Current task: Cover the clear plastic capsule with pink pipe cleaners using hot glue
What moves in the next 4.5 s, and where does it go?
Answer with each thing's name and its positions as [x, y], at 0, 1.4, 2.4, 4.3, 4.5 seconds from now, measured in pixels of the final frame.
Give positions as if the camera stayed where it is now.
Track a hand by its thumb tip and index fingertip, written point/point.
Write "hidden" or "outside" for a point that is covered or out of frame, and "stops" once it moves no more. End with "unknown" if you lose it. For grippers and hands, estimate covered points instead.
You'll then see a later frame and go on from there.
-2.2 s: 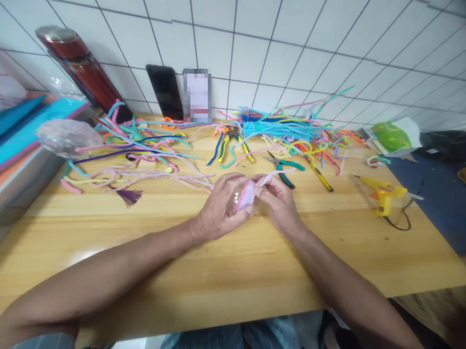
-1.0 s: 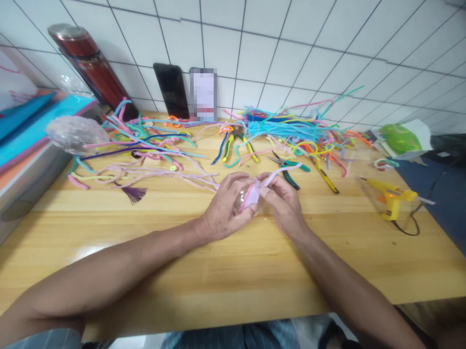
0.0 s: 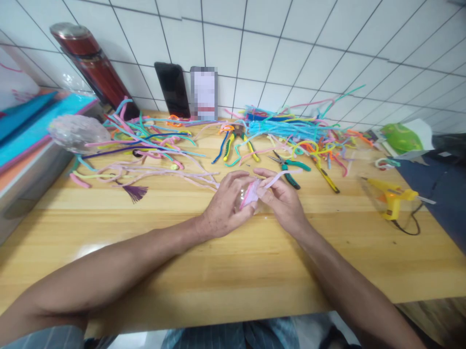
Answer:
pale pink pipe cleaner: [275, 179] [274, 173] [272, 173] [278, 166] [276, 174]
left hand: [253, 204]/[260, 182] [252, 205]/[259, 182] [251, 204]/[260, 182] [247, 193]/[250, 177] [250, 200]/[255, 180]

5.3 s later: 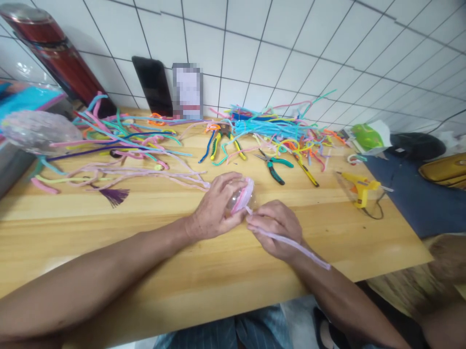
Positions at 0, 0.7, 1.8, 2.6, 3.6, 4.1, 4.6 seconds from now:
pale pink pipe cleaner: [284, 239] [282, 247] [280, 198] [282, 191] [281, 197] stops
yellow hot glue gun: [363, 186] [363, 186] [377, 175] [294, 191] [289, 196] stops
right hand: [246, 225]/[241, 226] [267, 230]/[259, 231] [354, 179]/[352, 185] [288, 203]/[282, 204] [287, 209]/[282, 212] [287, 209]/[279, 206] [288, 207]/[282, 210]

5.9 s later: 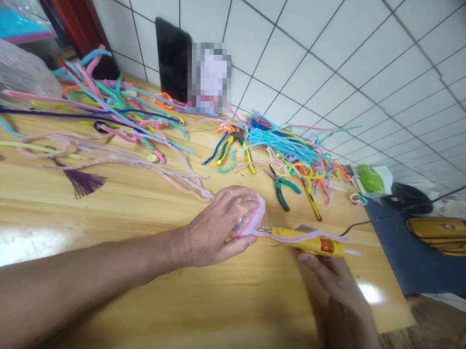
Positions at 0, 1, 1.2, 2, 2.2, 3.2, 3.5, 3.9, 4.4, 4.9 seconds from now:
pale pink pipe cleaner: [299, 238] [298, 239] [299, 239] [299, 238] [299, 239] [296, 237] [299, 242] [295, 228] [287, 205] [282, 200]
yellow hot glue gun: [310, 242] [311, 242] [310, 243] [310, 243] [310, 242] [358, 238] [369, 238] stops

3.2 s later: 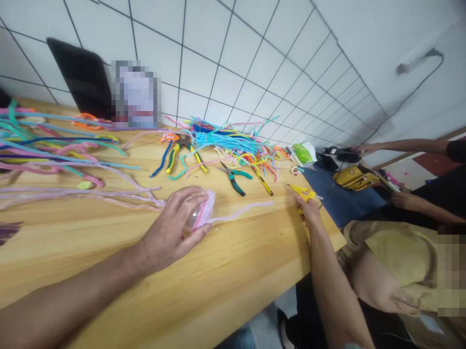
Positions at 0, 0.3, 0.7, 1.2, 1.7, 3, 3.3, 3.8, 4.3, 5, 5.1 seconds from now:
pale pink pipe cleaner: [241, 210] [242, 213] [237, 203] [228, 188] [223, 185] [205, 192] [207, 191] [202, 189] stops
left hand: [204, 221]/[208, 198] [206, 222]/[210, 198] [206, 223]/[211, 197] [207, 223]/[212, 196] [205, 223]/[211, 196] [201, 221]/[218, 200] [201, 219]/[212, 204] [201, 216]/[208, 199] [197, 213]/[207, 197] [197, 218]/[207, 197] [196, 217]/[207, 197]

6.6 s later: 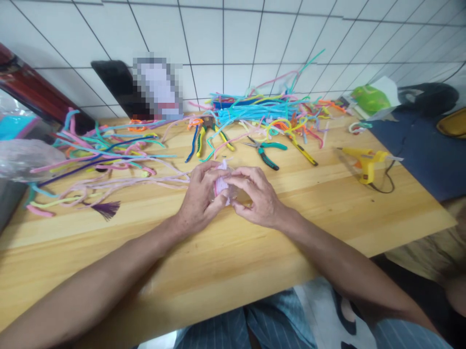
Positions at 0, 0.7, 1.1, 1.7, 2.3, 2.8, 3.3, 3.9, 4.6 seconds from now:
pale pink pipe cleaner: [224, 165] [224, 165] [225, 166] [223, 166] [222, 165] [223, 176] [222, 165] [219, 172] [222, 161]
right hand: [233, 197]/[223, 181] [233, 198]/[223, 180] [233, 199]/[224, 182] [231, 201]/[222, 181] [232, 198]/[221, 177] [231, 200]/[222, 176] [233, 197]/[223, 180] [231, 194]/[219, 174] [233, 200]/[228, 170]

